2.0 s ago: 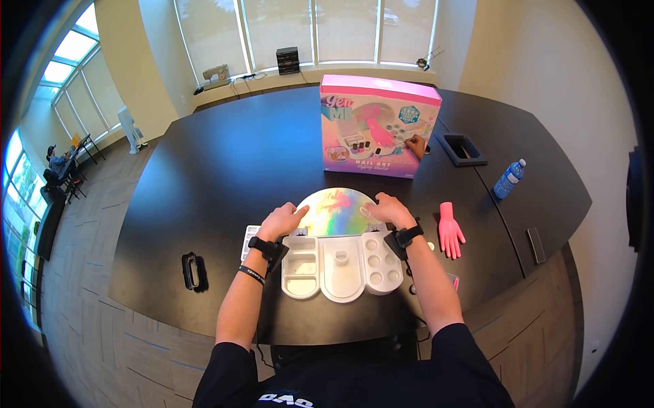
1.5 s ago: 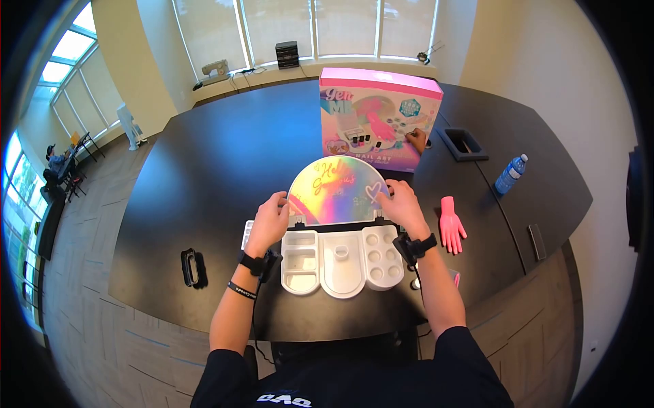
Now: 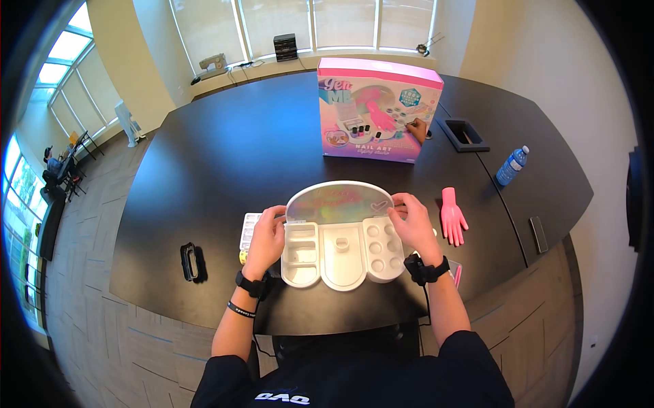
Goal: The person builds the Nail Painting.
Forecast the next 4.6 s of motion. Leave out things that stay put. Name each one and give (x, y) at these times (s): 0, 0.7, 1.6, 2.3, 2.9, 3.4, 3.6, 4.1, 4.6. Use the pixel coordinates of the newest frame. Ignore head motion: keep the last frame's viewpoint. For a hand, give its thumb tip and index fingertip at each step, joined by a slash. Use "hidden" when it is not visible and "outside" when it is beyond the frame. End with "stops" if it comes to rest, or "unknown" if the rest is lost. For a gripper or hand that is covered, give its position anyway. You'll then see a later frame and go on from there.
left hand: (279, 220)/(284, 206) (285, 222)/(288, 212) stops

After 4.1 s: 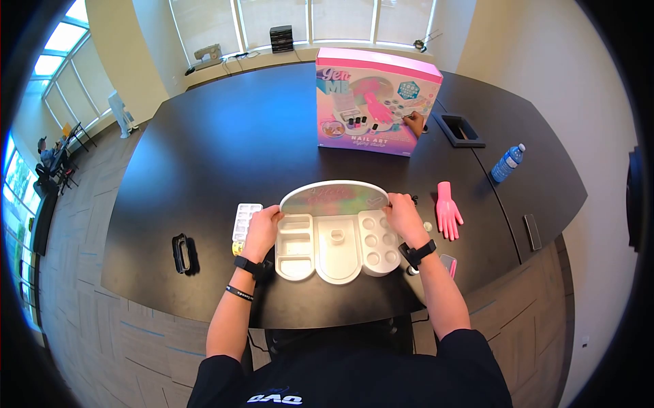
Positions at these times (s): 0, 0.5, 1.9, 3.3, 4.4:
pink plastic practice hand: (447, 210) (447, 210) (446, 209) (418, 212) (343, 238)
left hand: (281, 211)/(281, 210) (282, 212)/(283, 207) (302, 275)/(296, 250) (317, 264)/(312, 231) (338, 272)/(331, 232)
right hand: (384, 205)/(385, 202) (385, 208)/(385, 196) (439, 222)/(450, 201) (408, 235)/(430, 194) (342, 249)/(352, 218)

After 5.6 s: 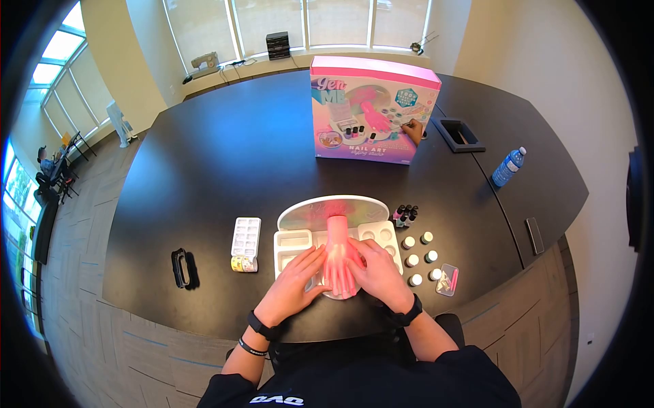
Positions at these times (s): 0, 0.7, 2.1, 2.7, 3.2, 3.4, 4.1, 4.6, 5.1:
clear compartment case of nail tips: (245, 236) (245, 236) (245, 236) (252, 231) (252, 218) (257, 215) (288, 222) (290, 225) (294, 230)
left hand: (329, 287)/(326, 250) (328, 287)/(324, 252) (251, 243)/(242, 218) (258, 240)/(243, 213) (261, 228)/(240, 191) (271, 224)/(244, 187) (304, 229)/(274, 202) (303, 231)/(275, 205) (305, 236)/(274, 201)
right hand: (347, 258)/(349, 237) (345, 259)/(345, 237) (375, 254)/(381, 233) (384, 260)/(391, 241) (382, 260)/(388, 240) (381, 262)/(387, 239) (378, 265)/(386, 240) (375, 268)/(382, 241) unknown

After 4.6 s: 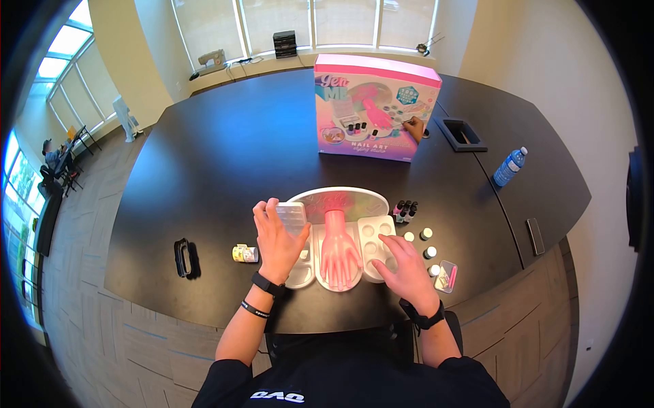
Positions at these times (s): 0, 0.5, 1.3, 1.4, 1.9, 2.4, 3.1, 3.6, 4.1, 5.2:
yellow patterned foil roll: (239, 253) (239, 253) (239, 253) (239, 253) (239, 253) (239, 253) (256, 247) (285, 253) stops
left hand: (304, 223)/(276, 196) (305, 228)/(276, 193) (268, 247)/(242, 207) (255, 254)/(234, 216) (238, 267)/(236, 238) (239, 257)/(245, 241) (257, 253)/(260, 237) (285, 260)/(287, 244) (286, 262)/(288, 249) (250, 263)/(251, 243)

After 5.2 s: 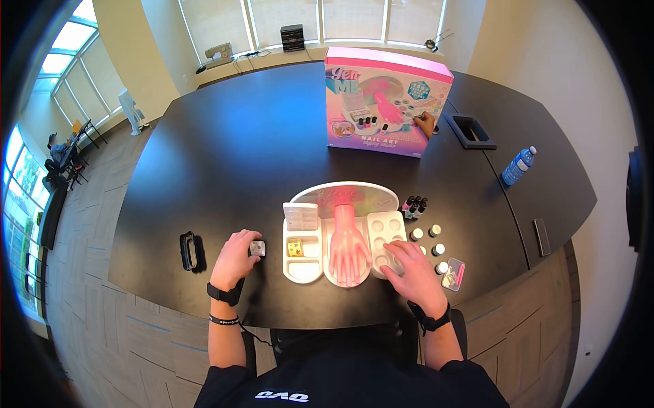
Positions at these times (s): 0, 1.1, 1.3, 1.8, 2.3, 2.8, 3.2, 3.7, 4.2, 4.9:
white patterned foil roll: (257, 248) (285, 240) (302, 246) (308, 248) stops
left hand: (257, 257)/(259, 236) (285, 247)/(281, 231) (303, 254)/(303, 238) (310, 253)/(311, 238) (311, 254)/(313, 238) (312, 251)/(312, 241) (305, 249)/(304, 242) (306, 249)/(305, 240) (305, 253)/(304, 242) (299, 258)/(297, 237)

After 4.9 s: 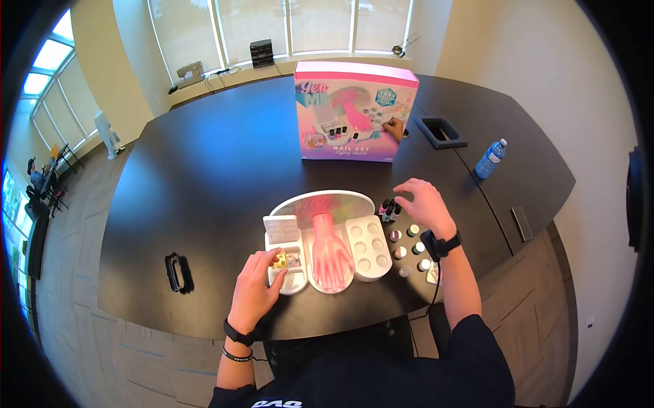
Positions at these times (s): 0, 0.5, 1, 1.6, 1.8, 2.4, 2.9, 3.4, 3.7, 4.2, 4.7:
pink nail polish bottle with black cap: (383, 208) (383, 208) (383, 207) (378, 212) (360, 230) (314, 264) (295, 267) (271, 268) (272, 272) stops
left hand: (283, 269)/(279, 248) (283, 269)/(280, 250) (282, 269)/(279, 250) (294, 268)/(294, 253) (303, 270)/(303, 256) (316, 276)/(313, 257) (300, 273)/(298, 254) (276, 270)/(271, 256) (278, 274)/(273, 262) (277, 279)/(273, 268) (279, 278)/(277, 267)
right hand: (397, 196)/(396, 188) (385, 201)/(391, 197) (384, 201)/(390, 198) (381, 205)/(391, 202) (362, 226)/(373, 219) (317, 267)/(320, 257) (323, 267)/(325, 254) (373, 235)/(376, 225) (382, 233)/(385, 223) (382, 233)/(385, 224) (397, 210)/(398, 205)

